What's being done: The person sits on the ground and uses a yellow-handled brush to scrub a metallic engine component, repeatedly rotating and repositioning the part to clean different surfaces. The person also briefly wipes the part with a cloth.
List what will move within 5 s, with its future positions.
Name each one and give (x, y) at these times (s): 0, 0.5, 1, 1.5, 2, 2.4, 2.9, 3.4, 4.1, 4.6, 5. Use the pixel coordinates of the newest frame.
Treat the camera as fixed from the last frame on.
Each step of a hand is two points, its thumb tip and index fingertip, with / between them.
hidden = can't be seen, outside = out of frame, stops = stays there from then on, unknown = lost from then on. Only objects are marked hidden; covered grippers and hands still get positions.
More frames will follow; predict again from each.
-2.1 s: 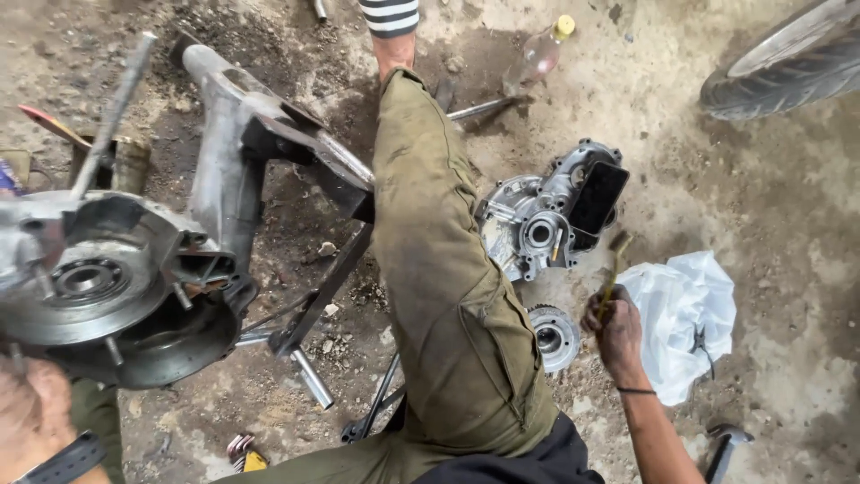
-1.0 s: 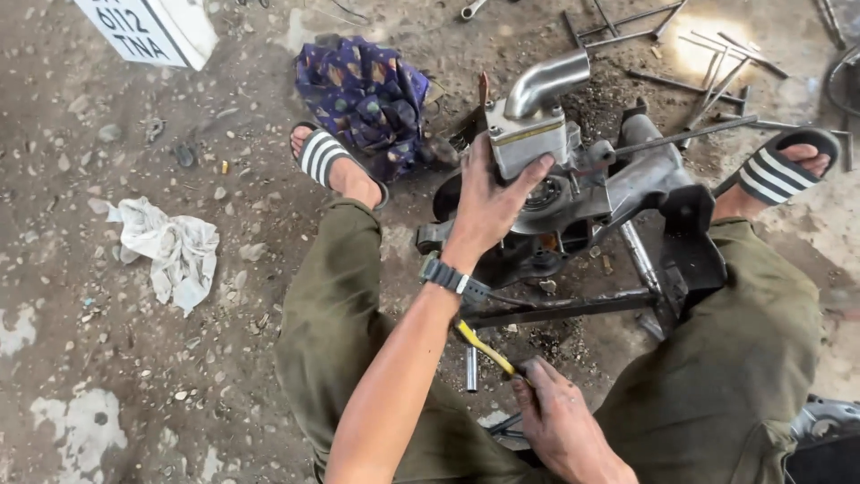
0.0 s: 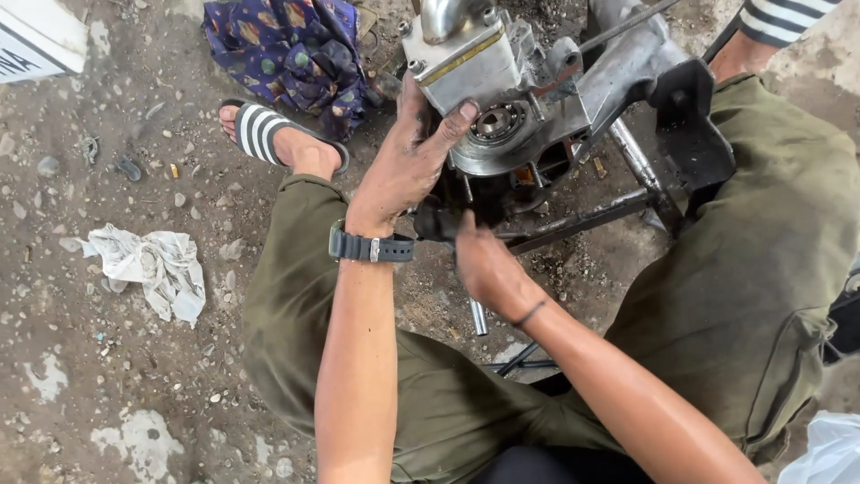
yellow-handled brush: (469, 204) (482, 209) (479, 221) (476, 234) (450, 237) (476, 221) (454, 215) (476, 204) (490, 211) hidden hidden
left hand: (469, 109)/(430, 60) (463, 110)/(448, 70) (462, 112)/(455, 89) (469, 114)/(461, 86) (467, 115)/(459, 85) (461, 116)/(452, 86) (457, 110)/(448, 82) (451, 130)/(447, 88) (463, 123)/(447, 92) (467, 111)/(460, 79) (471, 114)/(420, 68)
right hand: (474, 251)/(470, 209) (493, 218)/(484, 216) (471, 215)/(461, 262) (489, 261)/(486, 244) (456, 263)/(454, 254) (487, 244)/(481, 241) (473, 250)/(475, 227) (476, 221)/(477, 214) (496, 236)/(491, 229) (478, 209)/(469, 184) (464, 209)/(462, 198)

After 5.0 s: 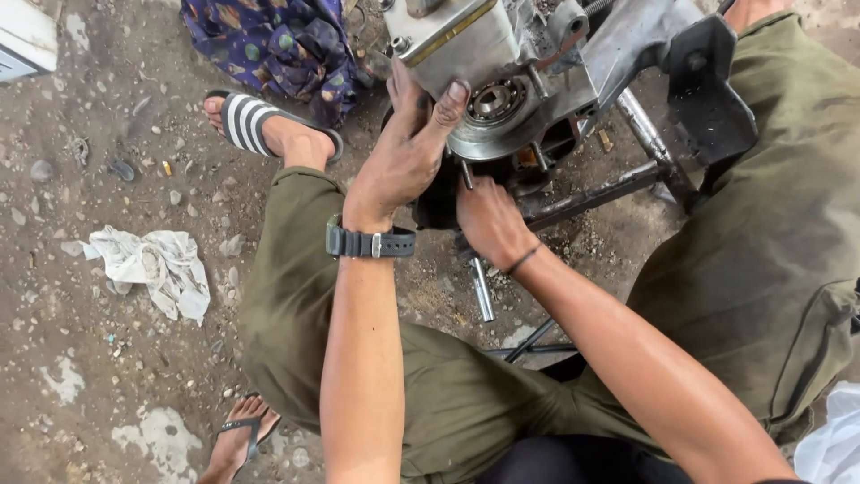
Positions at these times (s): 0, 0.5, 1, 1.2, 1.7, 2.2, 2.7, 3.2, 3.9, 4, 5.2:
yellow-handled brush: hidden hidden hidden (466, 242) (473, 221) (467, 220) (462, 264) (479, 273) (547, 230) (559, 253) (460, 224)
left hand: (459, 96)/(402, 49) (453, 99)/(399, 52) (460, 99)/(414, 33) (454, 100)/(405, 41) (460, 100)/(406, 54) (462, 103)/(406, 56) (462, 99)/(409, 47) (461, 99)/(410, 44) (457, 96)/(395, 59) (451, 94)/(390, 57) (453, 99)/(405, 45)
right hand: (460, 197)/(458, 186) (488, 221)/(470, 212) (489, 202)/(487, 160) (483, 254)/(489, 268) (496, 253)/(496, 217) (482, 240)/(482, 243) (476, 280)/(453, 256) (493, 277)/(466, 260) (558, 255)/(545, 220) (572, 275)/(559, 238) (496, 254)/(469, 224)

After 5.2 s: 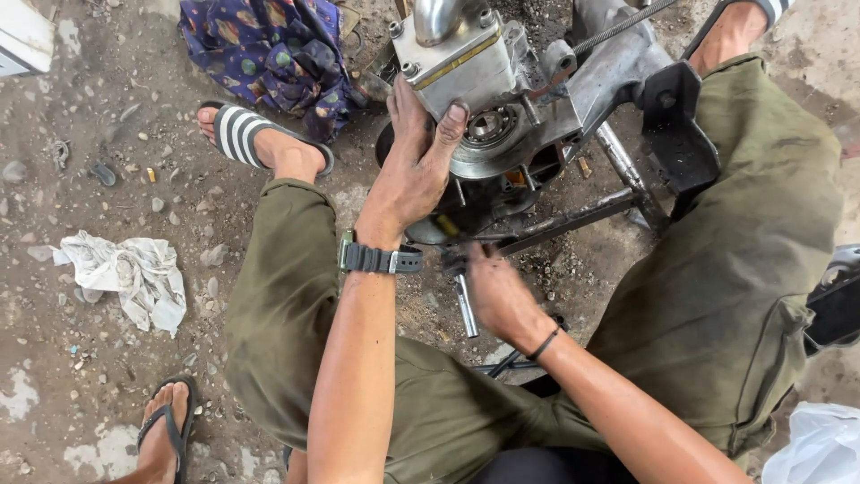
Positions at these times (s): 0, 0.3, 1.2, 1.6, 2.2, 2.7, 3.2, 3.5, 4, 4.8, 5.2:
yellow-handled brush: (453, 234) (442, 239) (475, 269) (479, 302) (668, 132) (609, 162) (629, 108) (607, 90) (632, 101) (568, 156) (624, 101)
left hand: (457, 113)/(411, 62) (456, 110)/(397, 76) (459, 108)/(402, 70) (456, 110)/(402, 74) (456, 106)/(401, 68) (439, 107)/(393, 74) (439, 107)/(397, 78) (433, 108)/(396, 78) (438, 93)/(396, 66) (446, 89)/(392, 56) (444, 105)/(389, 65)
right hand: (487, 265)/(462, 235) (457, 262)/(449, 240) (484, 268)/(471, 266) (497, 311)/(485, 304) (673, 160)/(652, 142) (612, 190)/(600, 181) (638, 147)/(626, 126) (613, 121)/(607, 97) (635, 134)/(631, 110) (593, 175)/(582, 151) (661, 123)/(651, 80)

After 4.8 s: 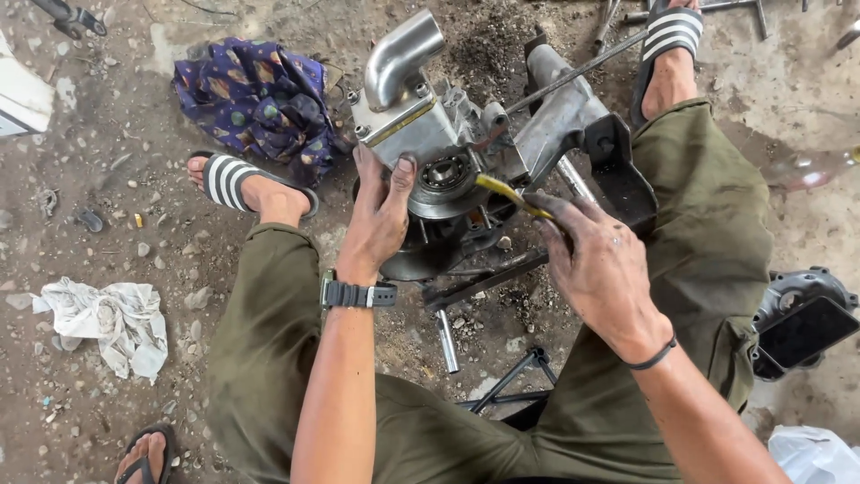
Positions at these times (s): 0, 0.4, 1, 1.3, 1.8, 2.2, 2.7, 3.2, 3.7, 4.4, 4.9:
yellow-handled brush: (521, 203) (559, 159) (496, 114) (527, 148) (608, 152) (547, 147) (543, 145) (509, 212) (569, 142) (556, 131) (564, 24)
left hand: (409, 150)/(364, 119) (407, 163)/(361, 126) (400, 170)/(371, 119) (415, 174)/(372, 123) (418, 175)/(378, 123) (418, 172)/(382, 124) (426, 174)/(385, 125) (423, 173)/(383, 124) (420, 173)/(380, 123) (425, 175)/(386, 123) (418, 175)/(379, 124)
right hand: (543, 220)/(534, 198) (589, 178)/(581, 141) (565, 168)/(536, 126) (542, 175)/(538, 146) (595, 194)/(591, 146) (528, 161)/(524, 135) (537, 170)/(513, 132) (504, 224)/(482, 197) (543, 138)/(554, 112) (535, 135)/(538, 110) (585, 2)/outside

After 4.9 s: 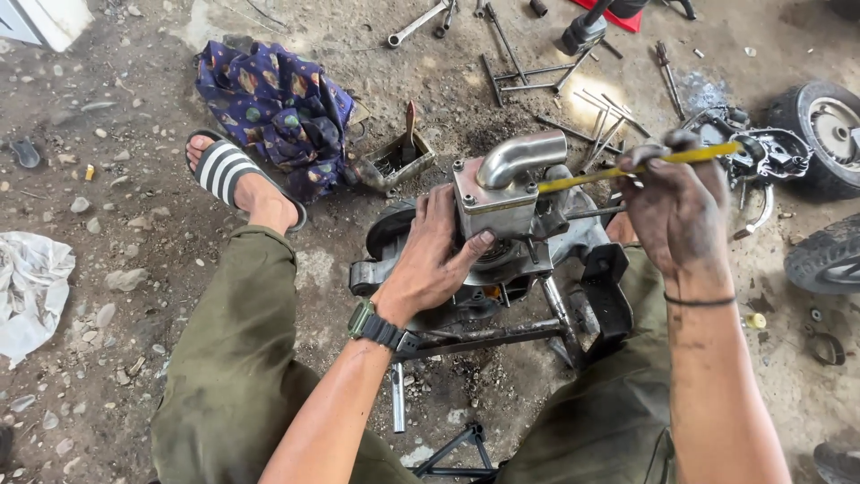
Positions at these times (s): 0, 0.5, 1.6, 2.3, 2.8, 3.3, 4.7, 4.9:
yellow-handled brush: (632, 168) (586, 162) (591, 129) (614, 133) (585, 239) (671, 241) (665, 218) (606, 214)
left hand: (485, 238)/(444, 182) (484, 235)/(439, 184) (486, 241)/(443, 183) (501, 232)/(457, 173) (494, 238)/(450, 183) (479, 238)/(437, 188) (478, 244)/(456, 210) (480, 239)/(448, 191)
right hand: (652, 160)/(666, 144) (603, 150)/(598, 141) (617, 109)/(621, 103) (598, 127)/(618, 117) (572, 246)/(579, 239) (652, 228)/(645, 224) (649, 218)/(652, 205) (608, 219)/(587, 212)

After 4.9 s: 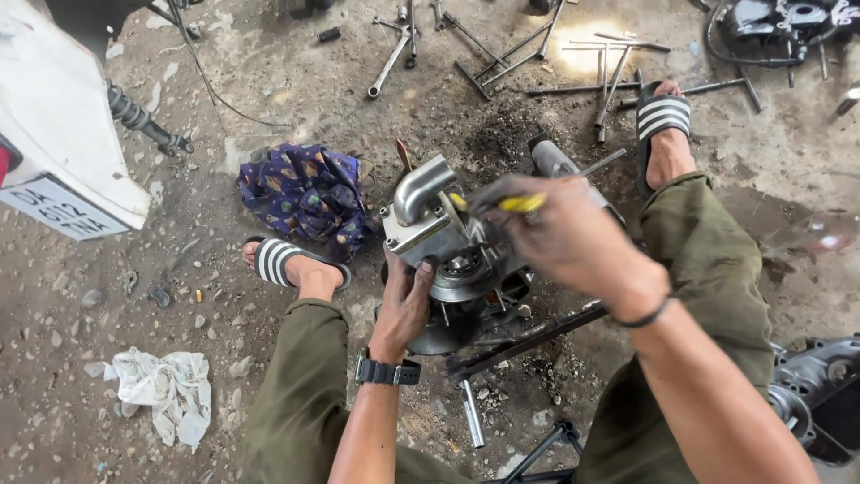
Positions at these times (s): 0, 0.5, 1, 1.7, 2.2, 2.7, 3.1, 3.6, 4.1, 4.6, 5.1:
yellow-handled brush: (497, 204) (511, 190) (554, 234) (500, 260) (520, 252) (524, 244) (529, 228) (489, 245) (522, 223) (527, 149) (514, 128)
metal engine crankcase with intake pipe: (468, 261) (465, 259) (461, 254) (458, 269) (456, 268) (455, 267) (453, 268) (445, 270) (454, 266) (449, 264) (451, 258)
left hand: (433, 257)/(402, 221) (425, 262)/(401, 221) (426, 256)/(394, 209) (450, 282)/(401, 218) (452, 285)/(400, 216) (454, 293)/(402, 213) (455, 295)/(399, 213) (453, 292)/(396, 209) (458, 291)/(404, 213) (446, 285)/(400, 213) (450, 287)/(412, 227)
right hand: (499, 208)/(480, 209) (515, 201)/(486, 190) (555, 231)/(552, 218) (520, 275)/(511, 252) (558, 253)/(532, 236) (557, 246)/(541, 228) (566, 223)/(552, 212) (527, 264)/(512, 231) (569, 232)/(566, 224) (560, 131)/(551, 133) (530, 120)/(532, 118)

